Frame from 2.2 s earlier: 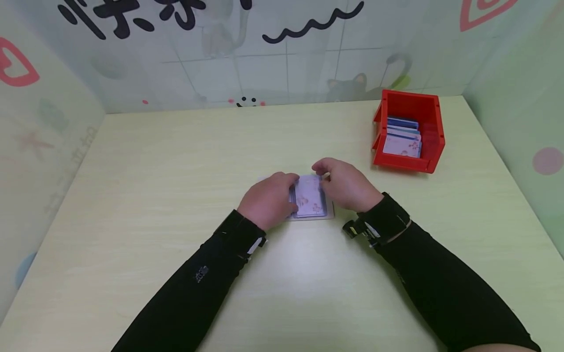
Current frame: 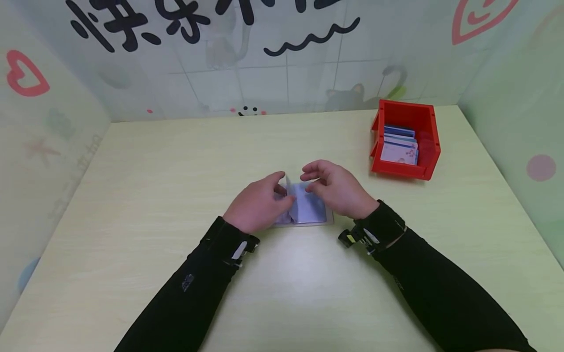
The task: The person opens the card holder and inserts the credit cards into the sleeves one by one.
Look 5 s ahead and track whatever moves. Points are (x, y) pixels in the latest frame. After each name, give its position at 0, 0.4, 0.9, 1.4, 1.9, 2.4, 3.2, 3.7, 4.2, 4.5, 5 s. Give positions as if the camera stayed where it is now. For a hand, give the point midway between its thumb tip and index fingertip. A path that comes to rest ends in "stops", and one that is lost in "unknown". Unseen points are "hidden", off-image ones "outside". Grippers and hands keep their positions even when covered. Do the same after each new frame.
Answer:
pink patterned credit card: (399, 154) (399, 154) (399, 154) (399, 154) (388, 152) (387, 152) (391, 146) (399, 135) (403, 117) (367, 136) (317, 193)
left hand: (286, 186) (274, 187) (269, 192) (268, 192) (267, 191) stops
right hand: (301, 179) (305, 173) (336, 153) (387, 146) (386, 158) (388, 157) (389, 152) (394, 131) (382, 119) (348, 141) (309, 191)

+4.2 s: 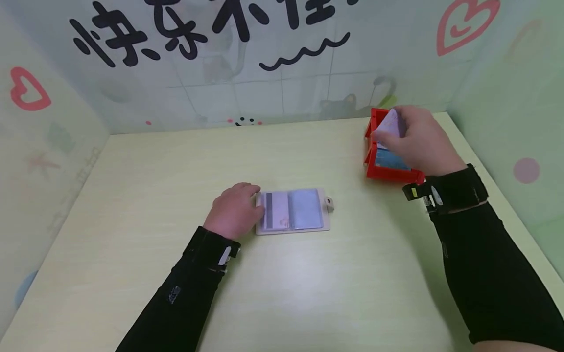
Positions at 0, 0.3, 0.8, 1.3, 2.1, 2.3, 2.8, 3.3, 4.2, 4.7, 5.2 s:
pink patterned credit card: (390, 126) (357, 145) (311, 200) (307, 205) (297, 212) (295, 213) (294, 212) (292, 214) (278, 213) stops
right hand: (374, 127) (342, 149) (305, 198) (299, 211) (294, 214) (290, 215) (291, 215) (291, 217) (281, 211) stops

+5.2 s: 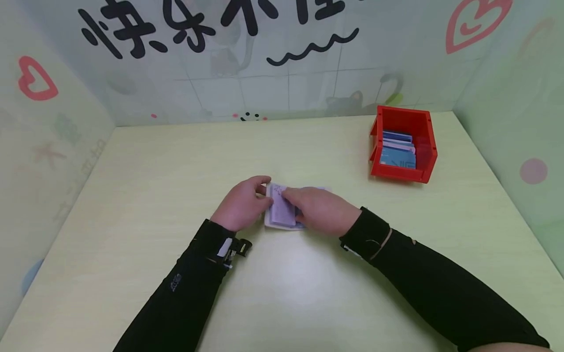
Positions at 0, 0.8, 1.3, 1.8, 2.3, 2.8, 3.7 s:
pale pink card holder with clear sleeves: (291, 215) (294, 211) (295, 212) (305, 207) (312, 205) (314, 206) hidden
left hand: (269, 187) (272, 182) (277, 182) (285, 181) (299, 198) (302, 203) unknown
right hand: (284, 206) (287, 199) (288, 199) (319, 193) (327, 197) (315, 196) unknown

